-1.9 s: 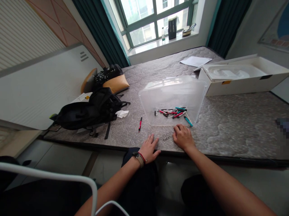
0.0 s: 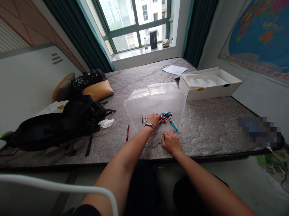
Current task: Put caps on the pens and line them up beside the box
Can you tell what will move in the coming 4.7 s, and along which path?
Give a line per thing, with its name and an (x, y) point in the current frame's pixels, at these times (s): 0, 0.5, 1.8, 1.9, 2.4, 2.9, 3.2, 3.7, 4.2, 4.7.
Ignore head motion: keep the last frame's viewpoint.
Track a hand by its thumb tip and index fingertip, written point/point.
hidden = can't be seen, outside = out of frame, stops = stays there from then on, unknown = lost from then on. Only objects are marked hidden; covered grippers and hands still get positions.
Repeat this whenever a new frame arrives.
red pen barrel: hidden (149, 121) (146, 129) stops
left hand: (160, 118)/(161, 118) (150, 117)/(151, 117) (144, 127)/(146, 127) stops
right hand: (164, 137)/(164, 137) (164, 137)/(164, 138) (161, 119)/(161, 118) (159, 118)/(158, 117) (155, 118)/(155, 119) (158, 114)/(157, 114) (156, 118)/(156, 119) (156, 119)/(156, 119) (157, 122)/(156, 122) (158, 118)/(157, 118)

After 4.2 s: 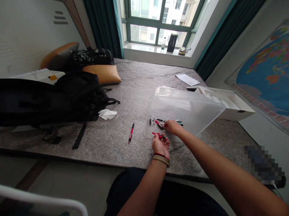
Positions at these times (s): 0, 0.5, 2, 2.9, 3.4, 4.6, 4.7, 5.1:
red pen barrel: (158, 136) (160, 135) (164, 132) (164, 130) (170, 131) (173, 133) stops
left hand: (157, 134)/(159, 133) (159, 133)/(161, 133) (162, 131)/(163, 132) (167, 131)/(166, 130) (172, 134)/(172, 130) (176, 136)/(176, 131) stops
right hand: (166, 128)/(165, 129) (169, 125)/(168, 125) (174, 133)/(172, 131) (179, 132)/(175, 130) (177, 129)/(172, 126) (183, 130)/(180, 128) (182, 131)/(179, 129) (182, 133)/(178, 128)

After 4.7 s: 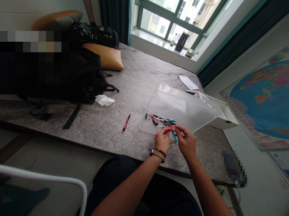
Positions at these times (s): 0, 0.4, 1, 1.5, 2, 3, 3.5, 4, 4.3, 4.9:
red pen barrel: (168, 130) (168, 131) (170, 132) (169, 132) (170, 132) (171, 133) (172, 131) (175, 134) (169, 134) (139, 139)
left hand: (169, 133)/(171, 129) (168, 134)/(171, 130) (170, 134)/(173, 130) (169, 134)/(172, 130) (170, 134)/(172, 131) (172, 135)/(175, 131) (173, 133)/(175, 129) (175, 137)/(176, 132) (170, 137)/(172, 133) (145, 142)/(145, 137)
right hand: (177, 130)/(174, 127) (176, 131)/(173, 127) (164, 125)/(163, 124) (163, 125)/(163, 124) (176, 132)/(176, 129) (164, 124)/(163, 123) (160, 121)/(159, 121) (170, 142)/(170, 142) (168, 145)/(168, 144) (169, 145)/(168, 144)

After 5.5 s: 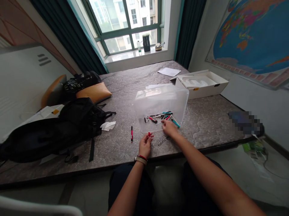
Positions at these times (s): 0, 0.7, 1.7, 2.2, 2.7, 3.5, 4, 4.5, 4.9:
red pen barrel: (149, 136) (151, 126) (148, 126) stops
thin white pen refill: hidden hidden hidden hidden (168, 126) (158, 130) (166, 124) (155, 127) (154, 128)
left hand: (152, 137)/(152, 134) (155, 126)/(154, 124) (152, 126)/(151, 125) (153, 126)/(151, 125) (153, 126)/(151, 125) (154, 126)/(152, 125) (153, 126)/(154, 124) stops
right hand: (162, 127)/(161, 123) (159, 123)/(159, 122) (156, 130)/(156, 129) (157, 133)/(157, 134) (168, 126)/(164, 126) (161, 130)/(161, 130) (164, 124)/(164, 123) (159, 128)/(157, 128) (158, 130)/(156, 129)

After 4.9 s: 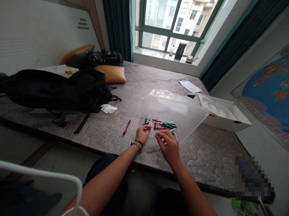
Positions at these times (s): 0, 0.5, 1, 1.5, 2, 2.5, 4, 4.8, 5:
red pen barrel: (147, 129) (149, 131) (150, 131) (151, 132) (150, 130) (154, 132) (159, 137) stops
left hand: (150, 130)/(152, 128) (151, 133)/(154, 130) (153, 132)/(155, 130) (154, 132)/(156, 131) (156, 131)/(155, 129) (159, 134)/(158, 130) (162, 139)/(163, 136) stops
right hand: (158, 137)/(155, 135) (154, 135)/(152, 134) (161, 132)/(158, 132) (161, 132)/(158, 131) (155, 137)/(156, 130) (161, 131)/(161, 129) (164, 130)/(163, 131) (164, 129)/(163, 128) (164, 129)/(163, 128)

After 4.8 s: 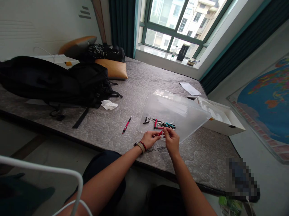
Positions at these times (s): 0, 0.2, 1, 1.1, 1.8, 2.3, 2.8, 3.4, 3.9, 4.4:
red pen barrel: (159, 134) (160, 134) (159, 135) (159, 135) (158, 134) (156, 133) (154, 131) (156, 132) stops
left hand: (162, 137)/(163, 134) (163, 137)/(164, 135) (164, 138)/(164, 135) (164, 138)/(164, 135) (163, 137)/(164, 135) (159, 135)/(161, 134) (156, 133)/(157, 132) (157, 134)/(159, 133) (159, 137)/(161, 137) (159, 137)/(161, 137)
right hand: (165, 129)/(164, 128) (165, 129)/(164, 128) (165, 130)/(164, 129) (165, 130)/(164, 129) (163, 131)/(162, 132) (166, 127)/(164, 127) (160, 125)/(159, 125) (163, 123)/(163, 123) (165, 125)/(164, 124) (166, 126)/(165, 125)

